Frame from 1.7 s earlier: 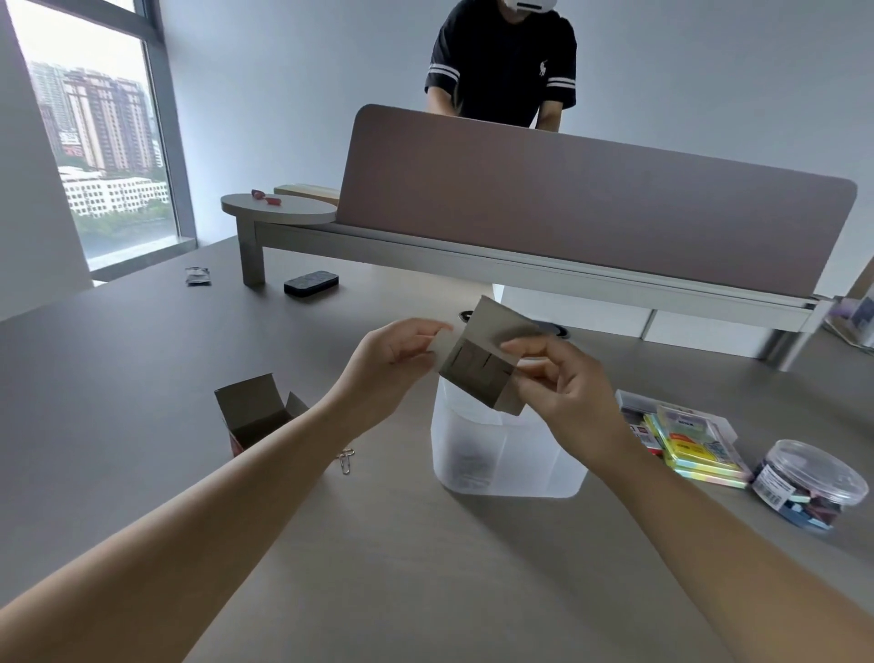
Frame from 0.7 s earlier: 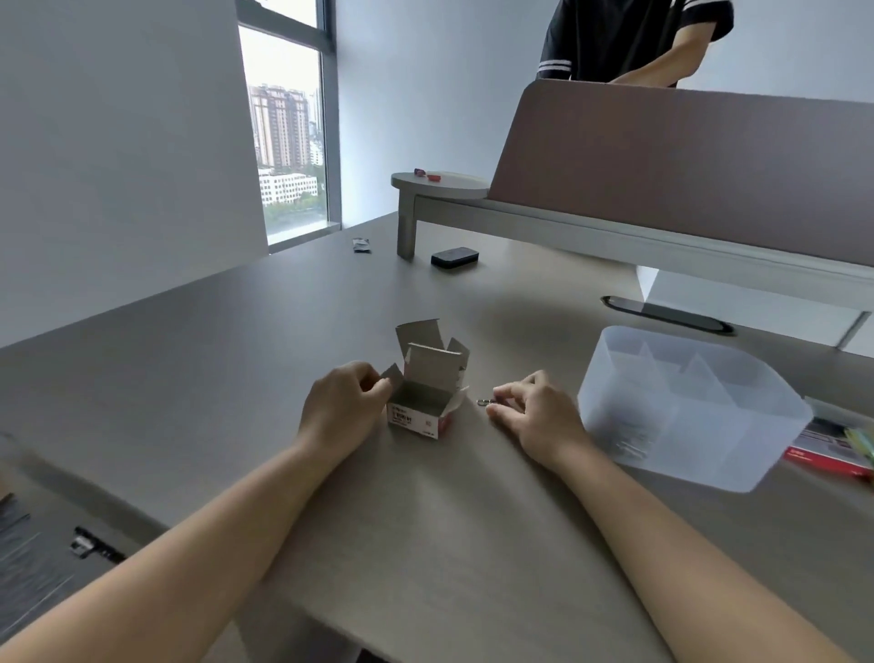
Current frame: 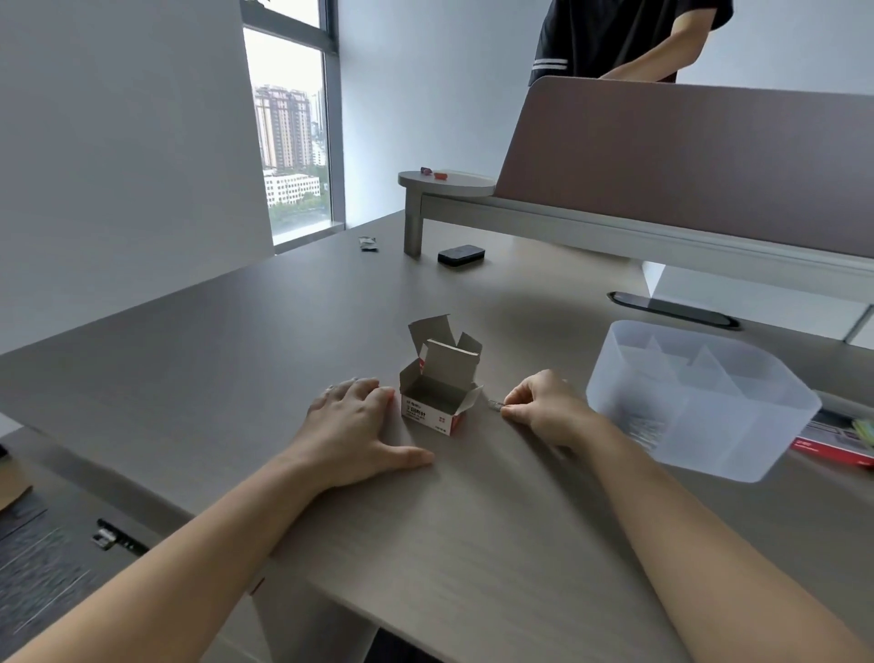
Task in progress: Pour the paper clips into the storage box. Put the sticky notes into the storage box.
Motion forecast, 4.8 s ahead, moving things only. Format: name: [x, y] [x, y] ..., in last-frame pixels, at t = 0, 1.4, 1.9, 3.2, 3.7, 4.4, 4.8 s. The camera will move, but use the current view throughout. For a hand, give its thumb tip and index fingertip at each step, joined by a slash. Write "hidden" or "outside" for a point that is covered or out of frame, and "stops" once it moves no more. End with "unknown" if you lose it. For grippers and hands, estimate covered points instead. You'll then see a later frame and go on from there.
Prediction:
yellow-topped index tab packet: [864, 431] [864, 431] outside [737, 489] [737, 473] [744, 473] [759, 477]
left hand: [436, 446]/[404, 373] [733, 638]/[646, 480] [809, 603]/[715, 467] [743, 474]/[749, 439] [727, 461]/[722, 436] [727, 462]/[723, 433] [734, 467]/[728, 436]
right hand: [498, 407]/[493, 414] [855, 473]/[845, 438] outside [791, 471]/[802, 468] [817, 463]/[840, 471] [781, 471]/[841, 475] [758, 465]/[802, 489]

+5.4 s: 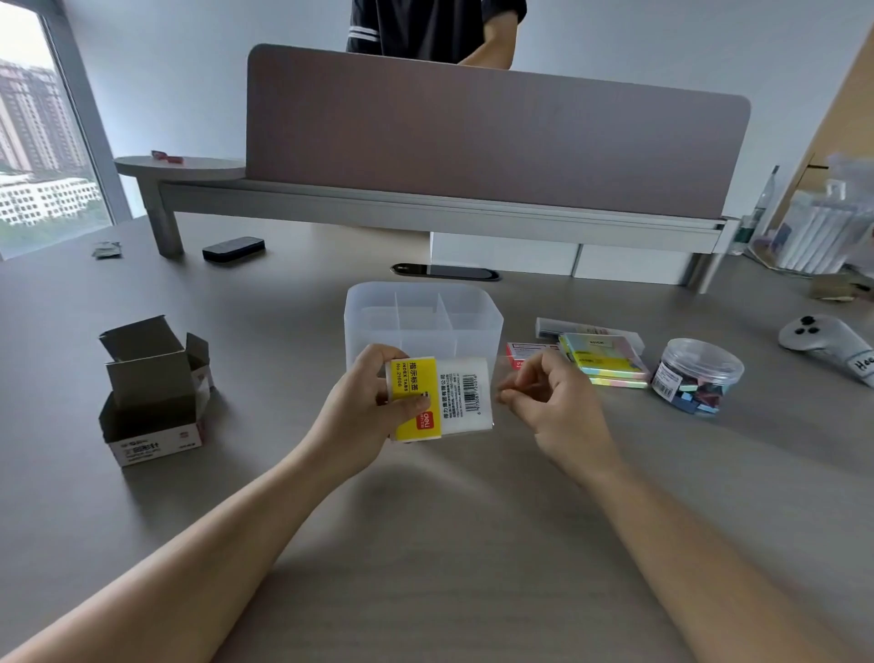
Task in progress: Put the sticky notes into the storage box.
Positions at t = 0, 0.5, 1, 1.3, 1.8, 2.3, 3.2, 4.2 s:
yellow-topped index tab packet: [440, 398] [447, 399] [379, 380] [306, 414] [274, 415] stops
multicolored sticky index tabs: hidden hidden [475, 373] [477, 383] [508, 303] [480, 293] [466, 331] [466, 331]
red and white staple box sleeve: [527, 354] [527, 354] [527, 354] [527, 354] [527, 354] [527, 354] [538, 356] [460, 433]
left hand: [427, 394]/[416, 364] [430, 403]/[424, 372] [365, 378]/[352, 356] [275, 419]/[276, 397] [368, 493]/[310, 382] [351, 478]/[327, 366] [389, 493]/[376, 354] [450, 468]/[436, 385]
right hand: [500, 384]/[514, 385] [474, 394]/[472, 394] [499, 365]/[500, 374] [501, 350]/[497, 361] [531, 295]/[556, 263] [494, 264]/[485, 238] [532, 358]/[536, 329] [460, 451]/[467, 412]

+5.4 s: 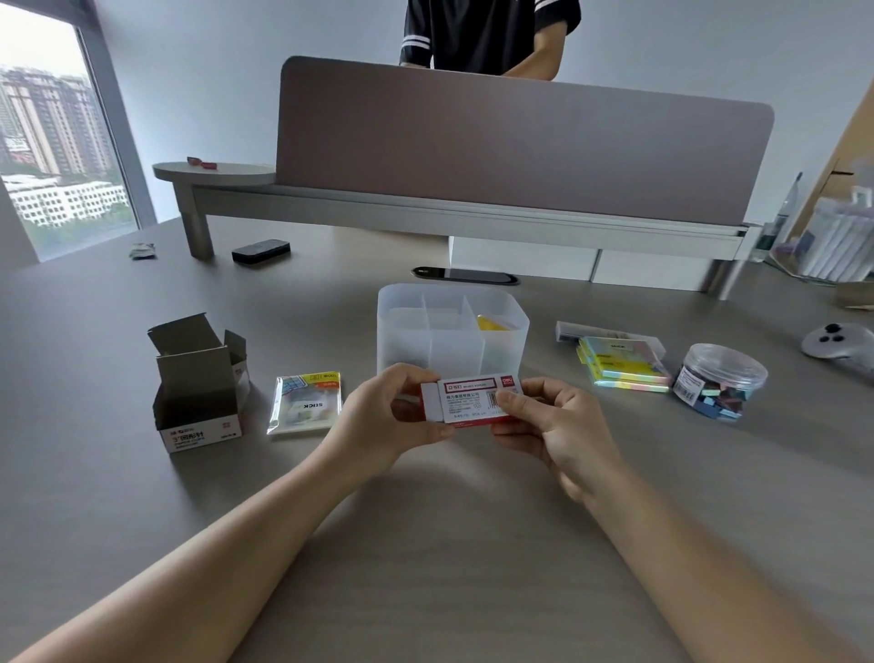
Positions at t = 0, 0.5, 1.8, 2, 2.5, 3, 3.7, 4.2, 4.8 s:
red and white staple box sleeve: [478, 401] [472, 420] [418, 433] stops
cardboard staple box tray: [430, 402] [424, 414] [323, 389] [336, 387] [424, 280] [437, 288] [443, 303] stops
bunch of staple strips: hidden hidden [337, 385] [352, 384] [429, 288] [441, 300] [447, 316] stops
left hand: [456, 430]/[447, 384] [441, 441]/[445, 399] [307, 410]/[310, 367] [317, 404]/[323, 359] [425, 269]/[414, 252] [432, 287]/[430, 263] [439, 302]/[451, 268] [437, 301]/[458, 257] [439, 310]/[456, 259]
right hand: [489, 391]/[494, 391] [461, 428]/[491, 344] [401, 445]/[407, 390] [390, 384]/[400, 350] [433, 273]/[439, 266] [449, 308]/[445, 283] [461, 317]/[452, 296] [460, 314]/[453, 295] [463, 312]/[461, 289]

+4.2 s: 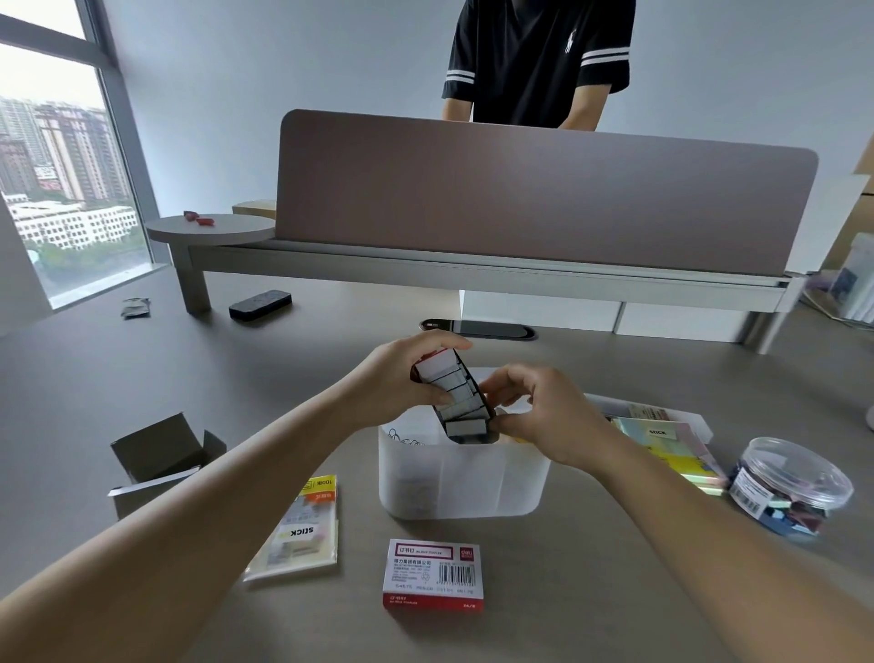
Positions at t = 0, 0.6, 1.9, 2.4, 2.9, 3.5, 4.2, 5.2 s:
cardboard staple box tray: [456, 396] [457, 399] [464, 398] [464, 397] [467, 382] [465, 389] [323, 390] [329, 431]
bunch of staple strips: [460, 401] [461, 405] [464, 407] [465, 405] [466, 393] [465, 495] stops
single staple strip: hidden hidden hidden hidden hidden [435, 453] hidden [479, 417]
left hand: [449, 394]/[472, 343] [450, 407]/[470, 343] [445, 369]/[467, 341] [449, 364]/[474, 324] [449, 355]/[468, 306] [445, 361]/[458, 333] [278, 376]/[276, 373] [291, 412]/[289, 409]
right hand: [476, 414]/[467, 389] [479, 413]/[477, 387] [470, 394]/[481, 388] [472, 396]/[488, 389] [483, 380]/[489, 379] [481, 388]/[482, 378] [407, 427]/[415, 434] [475, 396]/[475, 403]

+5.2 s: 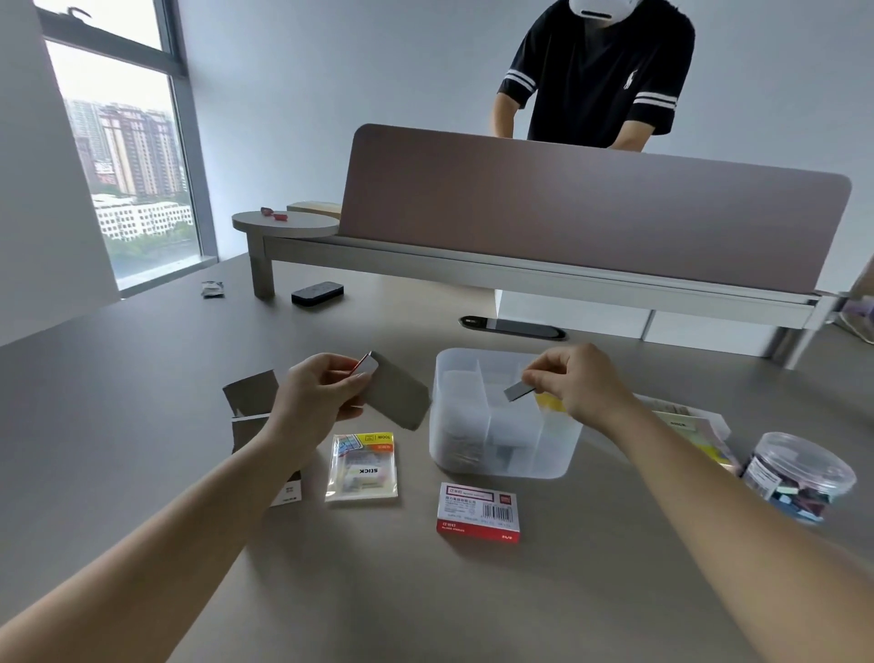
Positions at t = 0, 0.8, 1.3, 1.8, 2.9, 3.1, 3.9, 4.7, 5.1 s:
open cardboard paper clip box: [277, 476] [277, 476] [277, 476] [156, 430] [193, 423] stops
open cardboard paper clip box: [253, 398] [253, 398] [253, 398] [198, 387] hidden hidden [197, 374] stops
red and white staple box sleeve: [478, 513] [465, 507] [363, 466] [322, 434] [342, 425] stops
cardboard staple box tray: [392, 391] [398, 476] [320, 447] [265, 407] stops
yellow-topped sticky note packet: [696, 439] [696, 439] [696, 439] [696, 439] [696, 439] [666, 445] [555, 501] [539, 471] [545, 471]
left hand: [366, 371]/[367, 367] [389, 467]/[387, 435] [340, 482]/[324, 423] [261, 484]/[242, 407] [585, 558]/[574, 488] [588, 572]/[572, 488] [538, 471]/[543, 462] [511, 433]/[515, 424] [520, 437]/[514, 426]
right hand: [517, 371]/[516, 377] [467, 559]/[464, 482] [356, 499]/[376, 437] [307, 478]/[321, 426] [658, 461]/[675, 423] [667, 457]/[669, 433] [580, 470]/[581, 460] [597, 452]/[606, 458] [566, 464]/[601, 464]

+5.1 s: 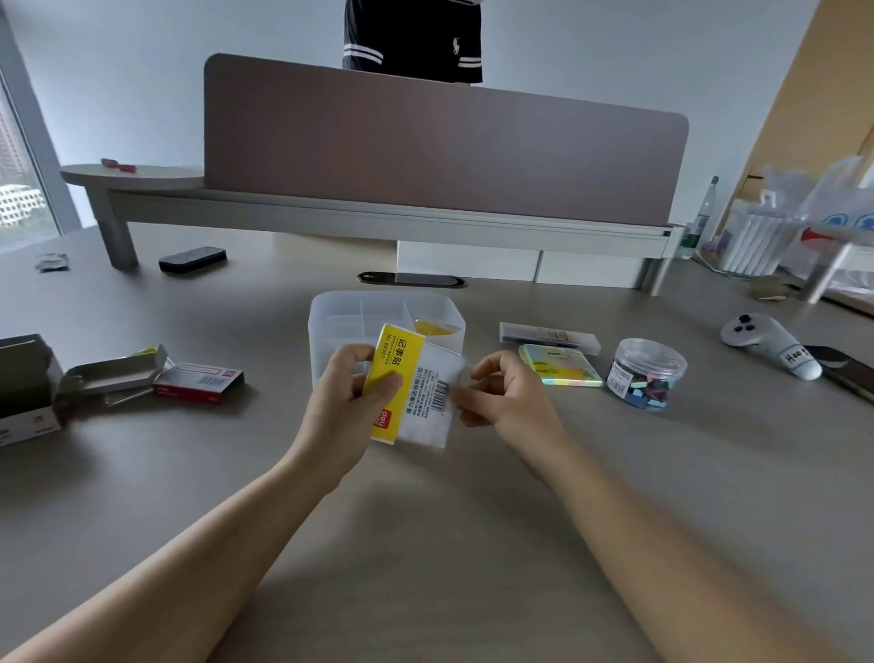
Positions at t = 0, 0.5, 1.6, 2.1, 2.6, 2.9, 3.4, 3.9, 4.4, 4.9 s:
yellow-topped sticky note packet: [415, 388] [409, 382] [323, 310] [288, 266] [285, 265] [291, 270] [302, 266] [317, 255] [316, 236] [323, 242]
small pale blue sticky note pad: hidden hidden hidden [361, 235] [386, 262] [381, 296] stops
left hand: [395, 364]/[387, 352] [386, 358]/[385, 348] [301, 286]/[299, 280] [271, 242]/[270, 236] [266, 244]/[269, 238] [272, 251]/[274, 245] [289, 246]/[287, 242] [301, 239]/[304, 233] [296, 225]/[303, 214] [304, 226]/[312, 216]
right hand: [443, 384]/[472, 377] [478, 389]/[491, 364] [364, 284]/[372, 287] [391, 229]/[388, 234] [397, 234]/[396, 239] [377, 275]/[378, 277] [379, 250]/[381, 245] [349, 256]/[358, 258] [369, 260]/[365, 244] [360, 247]/[357, 250]

